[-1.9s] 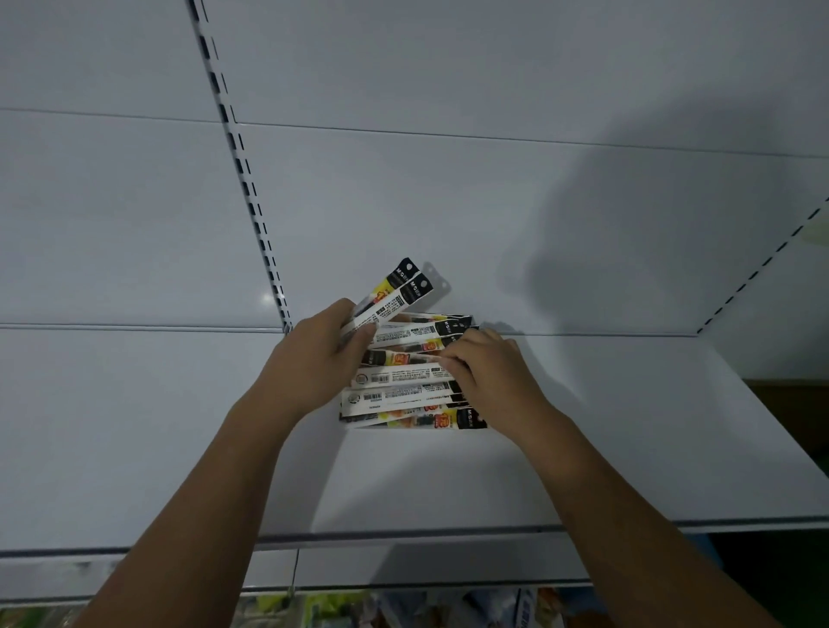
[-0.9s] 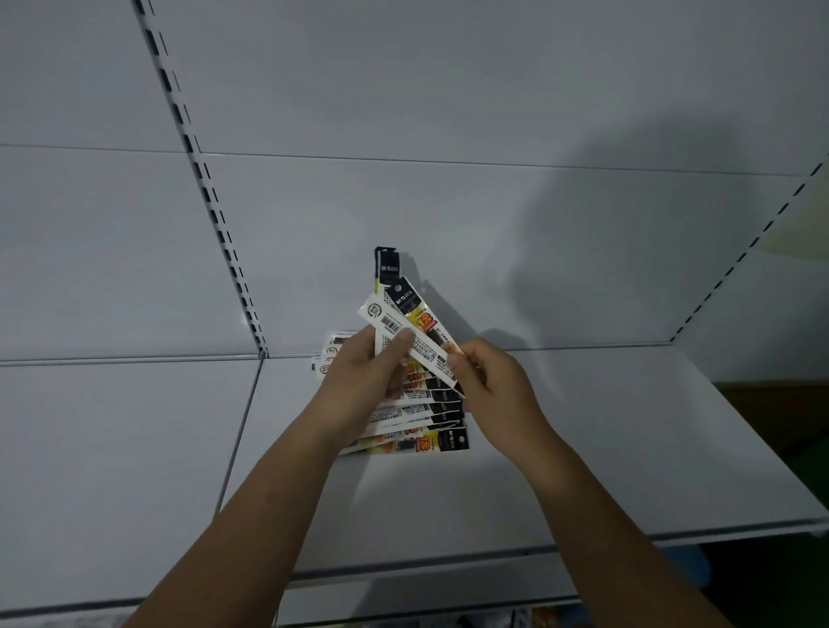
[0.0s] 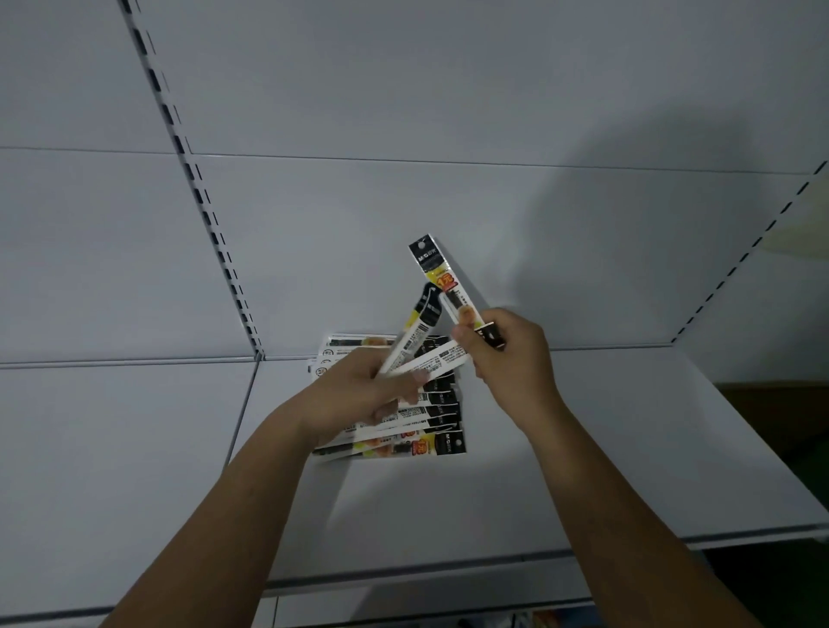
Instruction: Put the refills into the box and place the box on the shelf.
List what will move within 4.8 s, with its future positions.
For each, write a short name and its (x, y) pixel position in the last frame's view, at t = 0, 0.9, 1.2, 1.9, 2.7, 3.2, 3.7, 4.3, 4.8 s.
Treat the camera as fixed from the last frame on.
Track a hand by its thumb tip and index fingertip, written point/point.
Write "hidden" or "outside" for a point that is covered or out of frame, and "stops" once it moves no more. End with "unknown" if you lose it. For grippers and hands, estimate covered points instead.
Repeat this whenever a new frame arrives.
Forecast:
bunch of packaged pen refills: (408, 341) (406, 316) (356, 299) (347, 345) (376, 334) (312, 316) (301, 329) (363, 342) (388, 341)
pair of packaged pen refills: hidden hidden hidden hidden hidden (374, 370) (378, 369) (421, 347) (444, 348)
left hand: (423, 373)/(420, 388) (414, 323)/(431, 330) (376, 312)/(385, 313) (361, 368)/(349, 369) (392, 362)/(392, 364) (340, 336)/(312, 364) (321, 347)/(301, 373) (384, 375)/(374, 375) (395, 368)/(400, 377)
right hand: (458, 326)/(461, 331) (413, 372)/(409, 356) (411, 359)/(412, 357) (401, 379)/(398, 371) (406, 319)/(414, 293) (399, 373)/(392, 353) (403, 373)/(394, 357) (435, 344)/(436, 318) (453, 335)/(448, 332)

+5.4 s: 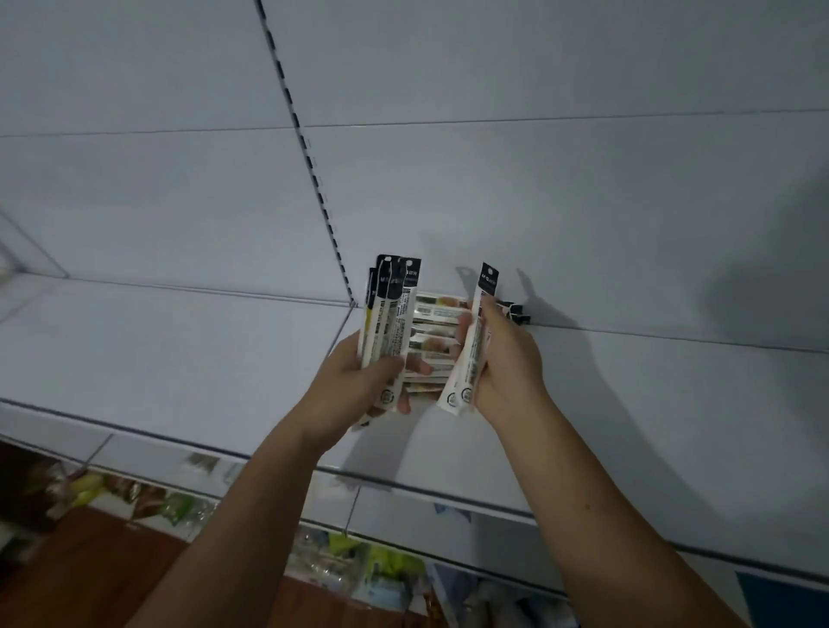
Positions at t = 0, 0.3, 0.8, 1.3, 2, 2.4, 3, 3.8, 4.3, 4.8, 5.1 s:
bunch of packaged pen refills: (387, 334) (292, 357) outside outside outside outside outside outside outside outside outside
pair of packaged pen refills: (470, 341) (387, 353) (46, 390) outside outside outside outside outside outside outside outside
left hand: (395, 358)/(412, 353) (307, 383)/(321, 369) outside outside outside outside outside outside outside outside outside
right hand: (478, 300)/(455, 310) (387, 305)/(356, 310) (22, 363)/(10, 365) outside outside outside outside outside outside outside outside

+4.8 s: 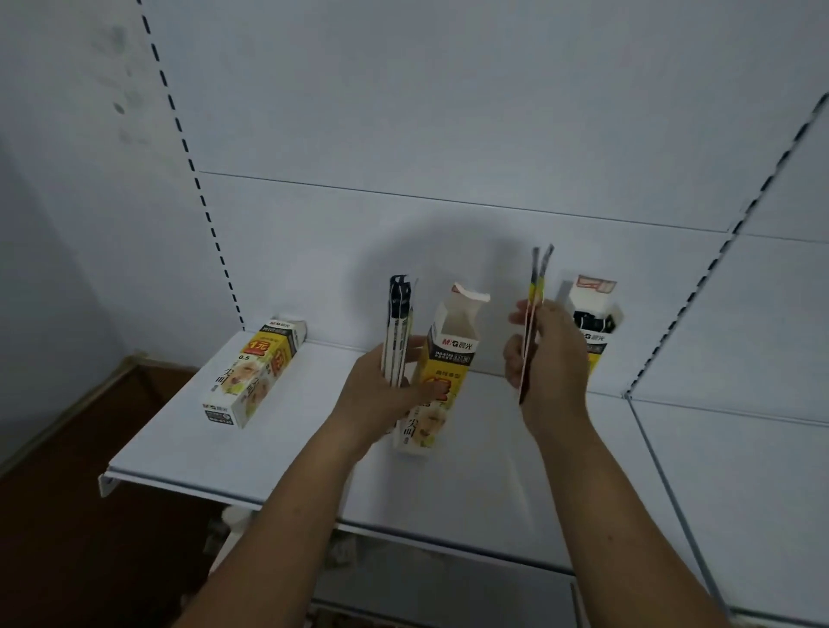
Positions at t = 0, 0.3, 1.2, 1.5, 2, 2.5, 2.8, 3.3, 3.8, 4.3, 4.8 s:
bunch of packaged pen refills: (396, 350) (400, 351) (419, 354) (420, 354) (420, 355) (415, 354) (416, 346) (402, 346) (405, 328) (379, 335) (380, 372)
pair of packaged pen refills: (532, 324) (547, 264) (518, 260) (518, 265) (515, 273) hidden hidden hidden hidden hidden hidden
yellow and white refill box: (439, 383) (448, 382) (459, 388) (460, 387) (461, 389) (463, 387) (466, 384) (468, 388) (465, 369) stops
left hand: (443, 390)/(432, 349) (450, 389)/(440, 347) (462, 395)/(455, 353) (458, 397)/(456, 357) (461, 396)/(457, 359) (457, 394)/(452, 356) (463, 374)/(456, 352) (434, 340)/(441, 345) (435, 320)/(444, 327) (396, 325)/(405, 346) (402, 368)/(416, 368)
right hand: (536, 307)/(511, 312) (563, 259)/(539, 260) (526, 263)/(533, 254) (528, 266)/(520, 262) (518, 272)/(516, 276) (476, 330)/(487, 309) (493, 336)/(492, 323) (487, 341)/(462, 328) (477, 326)/(454, 323) (510, 325)/(504, 308) (463, 374)/(457, 371)

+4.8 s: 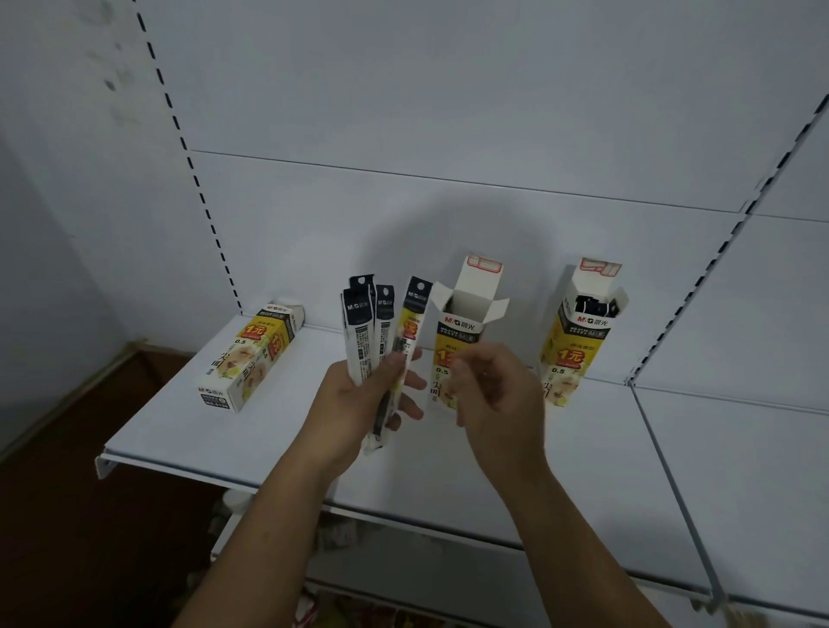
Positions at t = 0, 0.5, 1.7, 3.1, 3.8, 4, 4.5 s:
bunch of packaged pen refills: (376, 356) (379, 355) (390, 335) (405, 313) (414, 315) (400, 325) (409, 346)
left hand: (397, 351)/(413, 352) (400, 350)/(424, 371) (403, 337)/(417, 323) (454, 349)/(432, 326) (455, 339)/(437, 335) (412, 335)/(431, 332) (425, 354)/(443, 366)
right hand: (460, 358)/(454, 355) (430, 339)/(419, 355) (496, 307)/(486, 327) (566, 214)/(555, 234) (481, 280)/(494, 267) (509, 285)/(509, 288) (434, 344)/(425, 342)

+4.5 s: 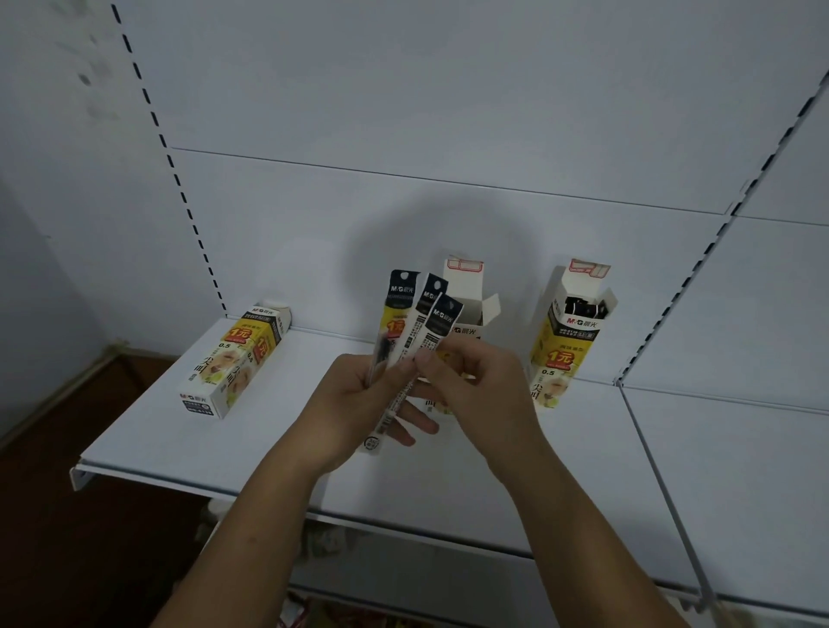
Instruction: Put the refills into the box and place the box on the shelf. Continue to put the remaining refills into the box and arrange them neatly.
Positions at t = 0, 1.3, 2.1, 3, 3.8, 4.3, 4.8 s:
bunch of packaged pen refills: (398, 350) (404, 310) (477, 325) (524, 220) (459, 314) stops
left hand: (414, 358)/(433, 370) (448, 337)/(436, 311) (457, 367)/(452, 369) (459, 358)/(449, 323) (453, 361)/(433, 313) (422, 381)/(413, 354) (657, 507)/(641, 454)
right hand: (423, 348)/(414, 346) (466, 292)/(487, 280) (513, 284)/(505, 306) (555, 193)/(557, 219) (486, 270)/(476, 263) (519, 322)/(510, 309) (730, 519)/(721, 484)

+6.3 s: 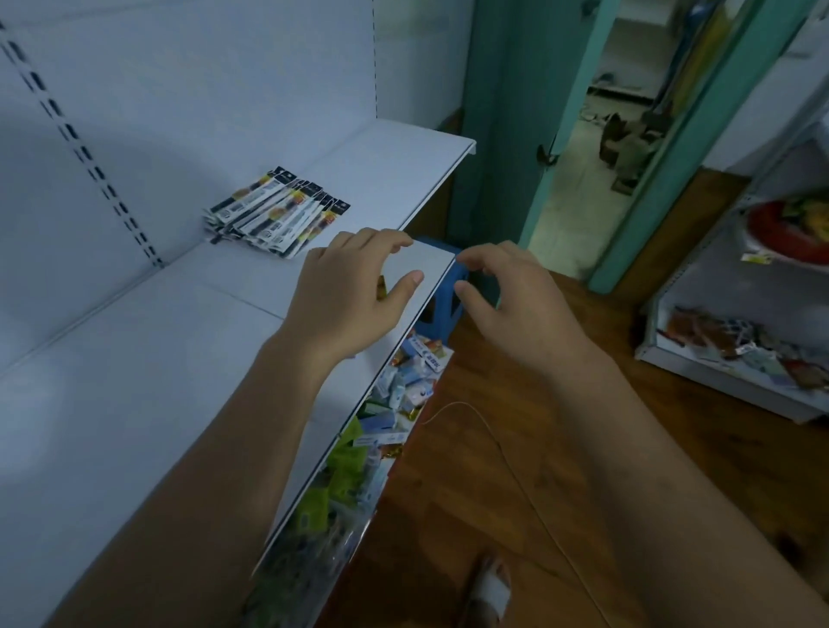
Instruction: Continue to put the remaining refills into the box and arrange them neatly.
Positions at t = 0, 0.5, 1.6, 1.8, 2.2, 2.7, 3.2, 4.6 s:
small bunch of packaged pen refills: hidden hidden (299, 203) (299, 203) (295, 204) (277, 220) (229, 170) (241, 159)
single packaged pen refill: hidden hidden (291, 185) (291, 185) (291, 185) (288, 189) (303, 171) hidden
left hand: (415, 272)/(405, 239) (416, 195)/(401, 180) (314, 222)/(298, 208) (311, 221)/(301, 210) (290, 230)/(288, 216) (268, 241)/(268, 219) (235, 187)/(239, 179) (247, 162)/(263, 172)
right hand: (460, 283)/(458, 257) (450, 190)/(440, 177) (321, 195)/(307, 184) (316, 197)/(301, 192) (317, 192)/(301, 188) (302, 202)/(285, 192) (302, 169)/(298, 166) (315, 197)/(300, 188)

